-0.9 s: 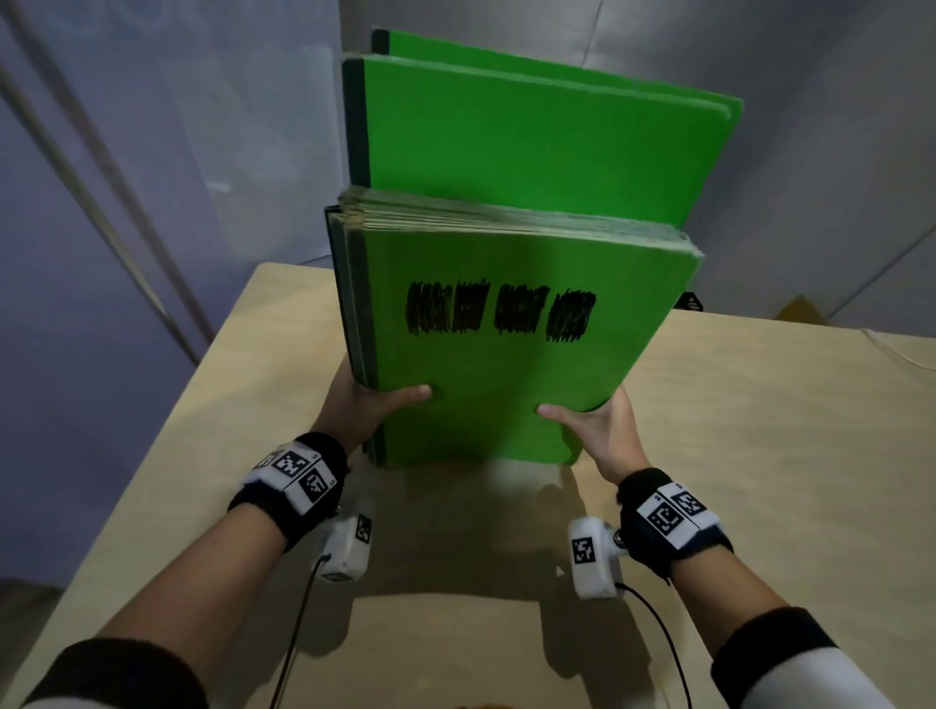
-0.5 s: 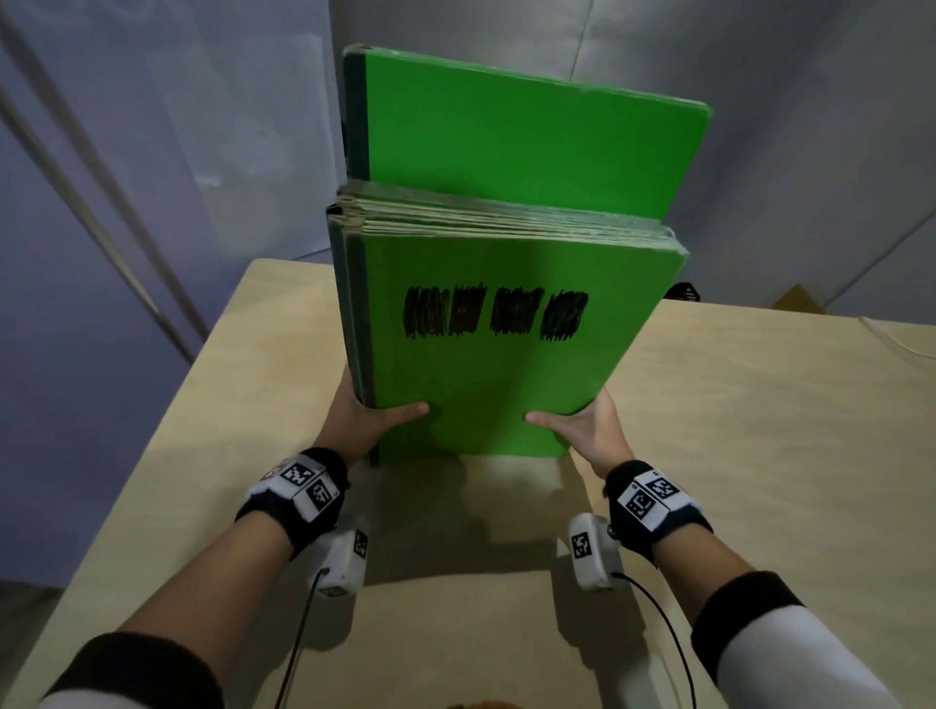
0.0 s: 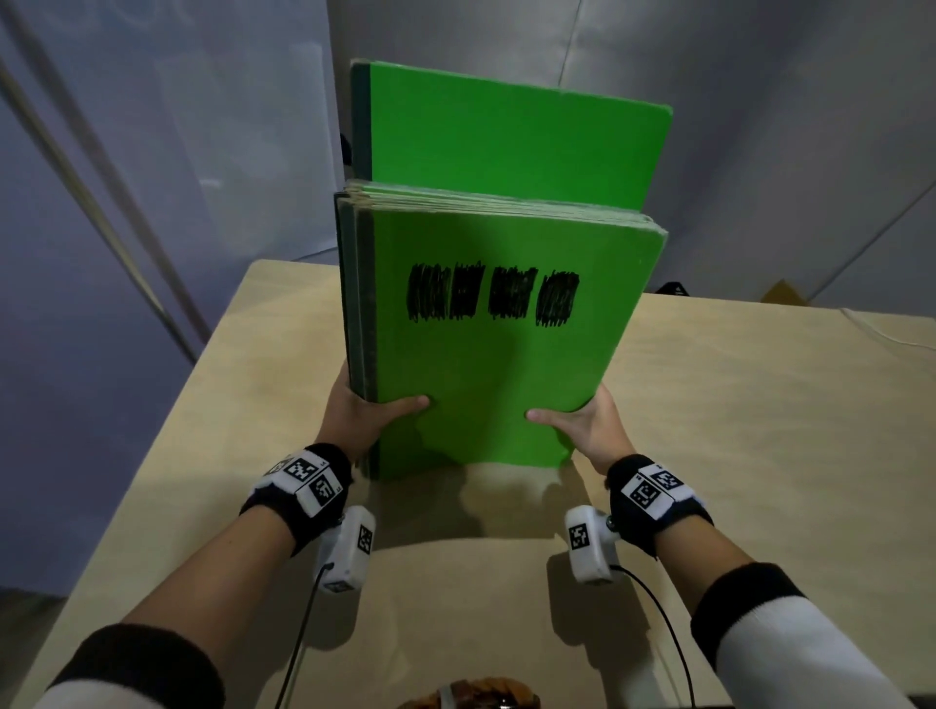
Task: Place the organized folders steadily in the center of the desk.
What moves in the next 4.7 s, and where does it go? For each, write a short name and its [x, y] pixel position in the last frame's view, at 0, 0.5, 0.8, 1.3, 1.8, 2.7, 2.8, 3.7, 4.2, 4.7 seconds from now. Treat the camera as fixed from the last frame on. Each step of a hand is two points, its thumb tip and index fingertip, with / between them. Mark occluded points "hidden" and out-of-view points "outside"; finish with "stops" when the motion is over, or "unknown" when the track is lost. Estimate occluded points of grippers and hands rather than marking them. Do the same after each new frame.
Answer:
stack of green folders: [490, 322] [547, 338] [628, 384] [735, 385] [744, 389] [739, 383] [735, 382] [745, 381] stops
left hand: [422, 404]/[394, 351] [489, 377]/[465, 364] [600, 408]/[543, 425] [701, 397]/[636, 411] [719, 387]/[647, 410] [703, 385]/[654, 401] [704, 379]/[663, 401] [703, 382]/[668, 404] [706, 389]/[669, 414] [710, 382]/[679, 406]
right hand: [532, 420]/[553, 376] [592, 413]/[615, 379] [679, 440]/[687, 413] [787, 417]/[799, 417] [792, 412]/[808, 412] [786, 413]/[812, 410] [785, 412]/[812, 408] [826, 409]/[818, 425] [859, 437]/[846, 443] [846, 436]/[823, 440]

